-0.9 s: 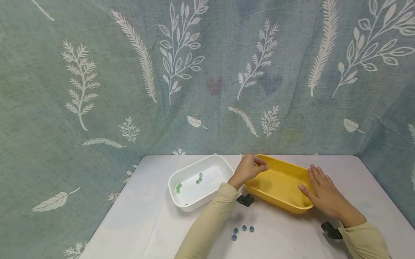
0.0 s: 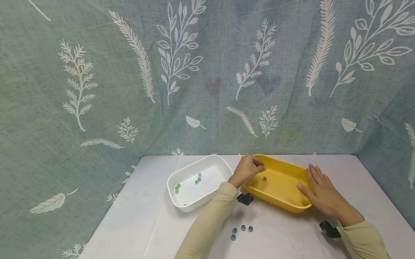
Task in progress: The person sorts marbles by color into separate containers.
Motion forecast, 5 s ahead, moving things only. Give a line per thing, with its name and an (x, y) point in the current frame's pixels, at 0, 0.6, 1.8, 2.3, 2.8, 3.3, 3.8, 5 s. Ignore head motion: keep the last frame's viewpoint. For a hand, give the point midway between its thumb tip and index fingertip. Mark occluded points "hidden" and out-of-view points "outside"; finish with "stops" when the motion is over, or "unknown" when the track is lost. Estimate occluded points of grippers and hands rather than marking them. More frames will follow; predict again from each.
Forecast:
left hand: (257, 167) (252, 165) (234, 183) (230, 197) (230, 205) (233, 213) (236, 223) (236, 227)

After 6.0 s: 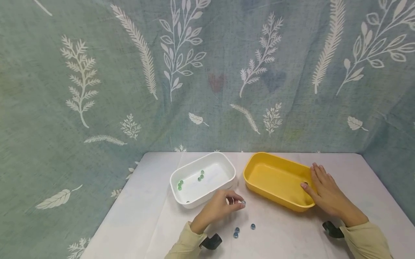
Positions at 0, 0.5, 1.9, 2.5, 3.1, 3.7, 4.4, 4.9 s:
blue glass marble: (244, 203) (246, 189) (267, 166) (266, 164) (264, 165) (263, 165) (262, 170) (262, 170)
left hand: (236, 203) (239, 189) (257, 165) (257, 163) (254, 164) (253, 164) (252, 164) (249, 161)

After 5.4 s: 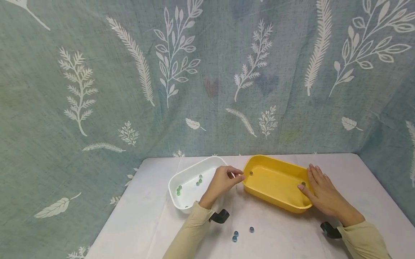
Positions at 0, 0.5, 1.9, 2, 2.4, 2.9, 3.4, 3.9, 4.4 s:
blue glass marble: (236, 233) (236, 233) (236, 232) (236, 232) (240, 235) (243, 235) (241, 222) (239, 203) (239, 189)
left hand: (236, 176) (229, 196) (230, 232) (230, 233) (231, 234) (236, 235) (233, 222) (232, 203) (232, 190)

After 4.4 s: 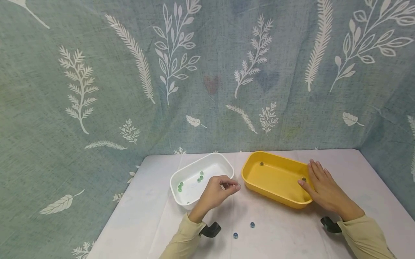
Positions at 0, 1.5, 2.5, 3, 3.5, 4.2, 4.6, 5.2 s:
blue glass marble: (239, 186) (249, 165) (256, 161) (255, 162) (255, 163) (254, 163) (251, 176) (251, 176)
left hand: (232, 187) (242, 165) (248, 162) (248, 163) (248, 163) (247, 163) (247, 162) (243, 162)

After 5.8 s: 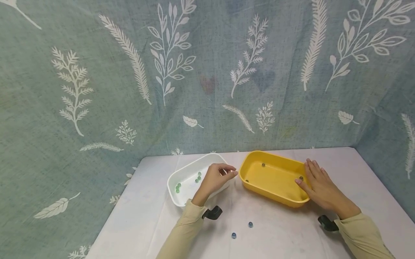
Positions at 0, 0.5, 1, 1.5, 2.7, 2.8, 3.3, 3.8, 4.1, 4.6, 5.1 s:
blue glass marble: (233, 235) (233, 235) (233, 235) (233, 235) (233, 235) (233, 235) (234, 235) (234, 231) (233, 218) (235, 200) (237, 188)
left hand: (229, 172) (223, 190) (222, 209) (222, 219) (225, 235) (224, 235) (227, 236) (226, 231) (225, 219) (227, 201) (229, 190)

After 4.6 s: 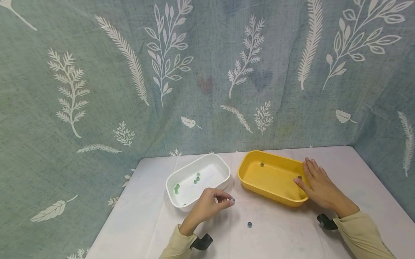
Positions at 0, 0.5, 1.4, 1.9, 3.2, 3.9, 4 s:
blue glass marble: (233, 200) (235, 189) (240, 173) (243, 165) (250, 157) stops
left hand: (225, 201) (228, 190) (232, 174) (236, 166) (243, 158) stops

